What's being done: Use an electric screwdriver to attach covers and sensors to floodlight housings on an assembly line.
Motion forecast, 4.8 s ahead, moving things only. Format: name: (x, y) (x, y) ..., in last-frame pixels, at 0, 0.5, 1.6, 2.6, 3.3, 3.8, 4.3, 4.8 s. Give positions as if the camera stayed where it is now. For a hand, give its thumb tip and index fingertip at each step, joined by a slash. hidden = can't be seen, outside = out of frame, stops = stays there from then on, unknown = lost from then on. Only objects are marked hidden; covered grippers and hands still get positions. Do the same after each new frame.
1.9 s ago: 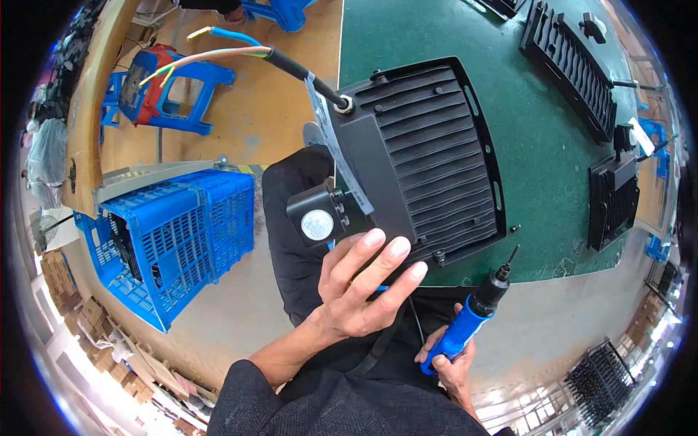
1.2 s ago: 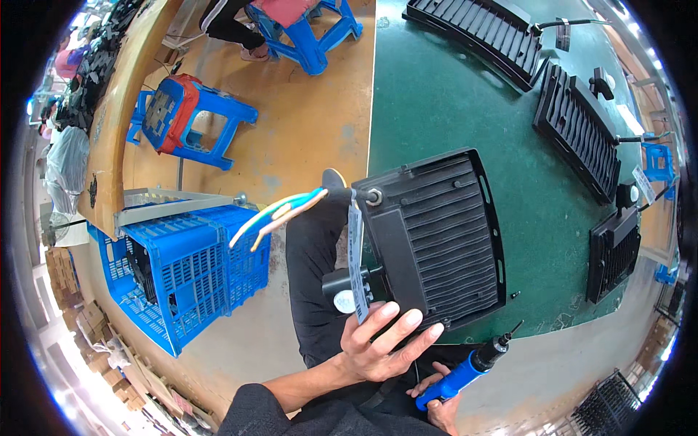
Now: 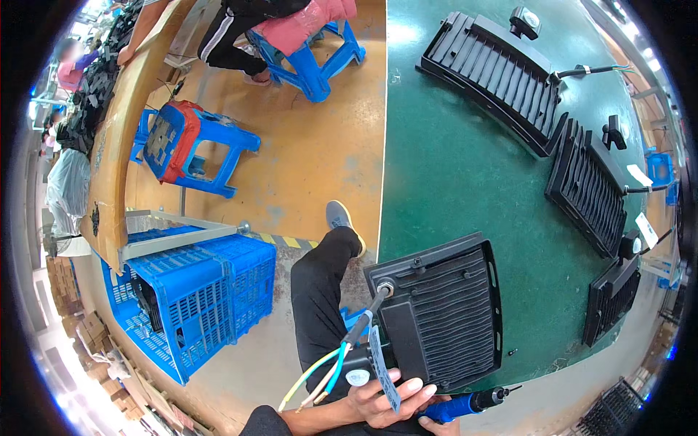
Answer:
blue electric screwdriver: (460, 407) (463, 405) (445, 422) stops
left hand: (421, 399)/(432, 390) (414, 394)/(428, 388) (504, 283)/(489, 232) (503, 286)/(491, 242) (502, 288)/(493, 246) stops
right hand: (421, 416)/(431, 394) (421, 426)/(438, 395) outside/(462, 425) outside/(462, 432) outside/(454, 418) outside/(464, 417) outside/(446, 419) outside/(434, 425)

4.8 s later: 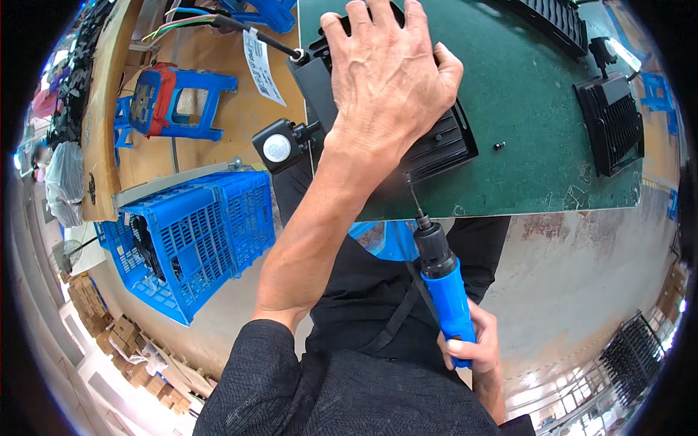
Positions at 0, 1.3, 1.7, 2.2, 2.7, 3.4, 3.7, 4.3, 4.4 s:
blue electric screwdriver: (447, 294) (449, 295) (451, 291) (448, 295) (446, 294) (466, 294) (513, 262) (490, 228) (472, 235)
black floodlight with sensor: (384, 104) (387, 107) (387, 107) (386, 106) (386, 104) (380, 97) (379, 138) (118, 269) (118, 275)
left hand: (439, 43)/(410, 4) (443, 38)/(409, 1) (443, 39)/(408, 1) (442, 39)/outside (443, 39)/outside (465, 67)/(416, 5) (448, 230)/(450, 151) (149, 294)/(117, 283) (136, 274)/(117, 266)
right hand: (451, 348)/(439, 304) (455, 350)/(440, 304) (438, 334)/(464, 285) (458, 352)/(437, 315) (475, 343)/(429, 322) (454, 338)/(471, 294) (499, 297)/(506, 272) (472, 280)/(484, 249) (461, 288)/(470, 260)

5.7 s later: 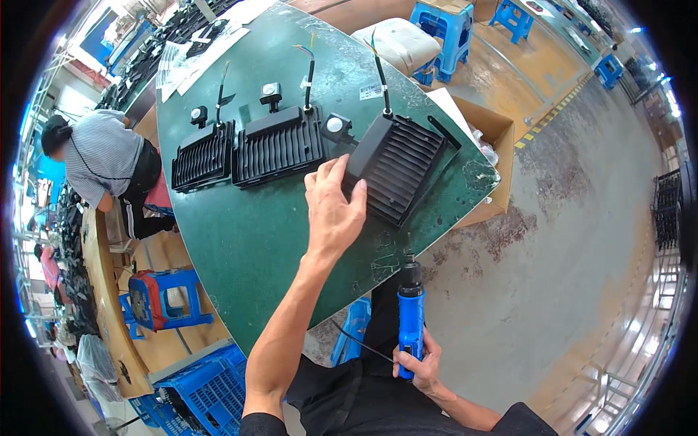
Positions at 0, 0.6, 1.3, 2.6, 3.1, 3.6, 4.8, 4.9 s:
blue electric screwdriver: (410, 318) (465, 279) (474, 239) (388, 326) (396, 329) (390, 325) (405, 357) (404, 362)
black floodlight with sensor: (397, 166) (389, 199) (391, 231) (235, 285) (245, 287) (243, 279) stops
left hand: (362, 183)/(344, 157) (347, 236)/(323, 209) (344, 243)/(333, 226) (193, 280)/(189, 270) (206, 289)/(202, 275) (199, 267)/(194, 256) (319, 318)/(318, 314) (314, 344)/(309, 333)
right hand: (398, 355)/(402, 330) (451, 302)/(451, 285) (463, 259)/(461, 250) (377, 363)/(388, 332) (368, 358)/(382, 350) (366, 360)/(395, 320) (399, 393)/(403, 363) (401, 401)/(404, 367)

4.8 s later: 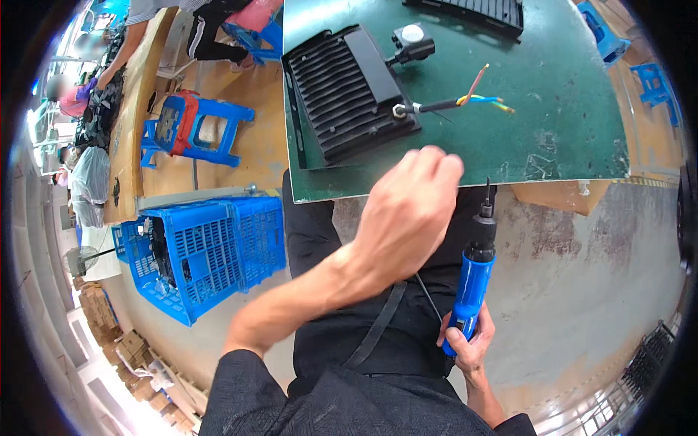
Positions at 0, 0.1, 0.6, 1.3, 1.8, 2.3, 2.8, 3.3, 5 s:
blue electric screwdriver: (471, 289) (465, 295) (414, 304) (389, 305) (383, 289) (346, 257) (319, 191) (302, 165) (314, 240)
small black screw: hidden hidden (335, 218) (303, 229) (293, 206) hidden hidden hidden hidden
left hand: (443, 182)/(450, 174) (416, 213)/(422, 194) (311, 208)/(336, 213) (273, 250)/(292, 234) (259, 234)/(280, 200) (141, 195)/(146, 194) (120, 207)/(120, 204) (119, 151)/(120, 148) (118, 155)/(124, 152)
right hand: (447, 329)/(459, 295) (440, 340)/(456, 300) (415, 358)/(431, 295) (394, 355)/(403, 295) (387, 342)/(394, 277) (357, 314)/(353, 254) (319, 269)/(335, 211) (307, 244)/(303, 228) (299, 294)/(324, 237)

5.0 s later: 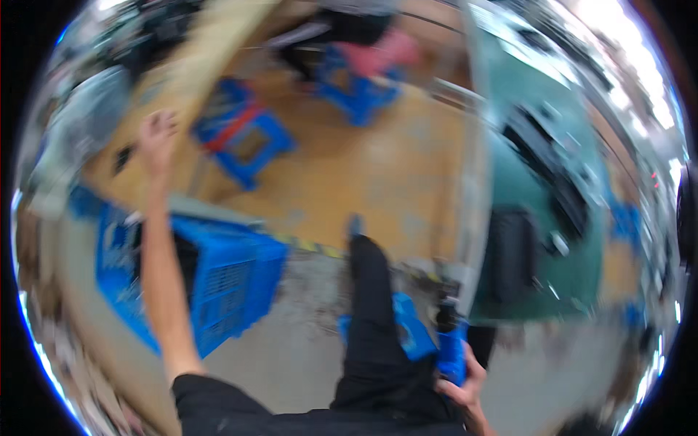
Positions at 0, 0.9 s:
blue electric screwdriver: (450, 343) (479, 364)
left hand: (165, 115)/(174, 117) (500, 313)/(504, 312)
right hand: (437, 382)/(452, 340) (473, 398)/(483, 365)

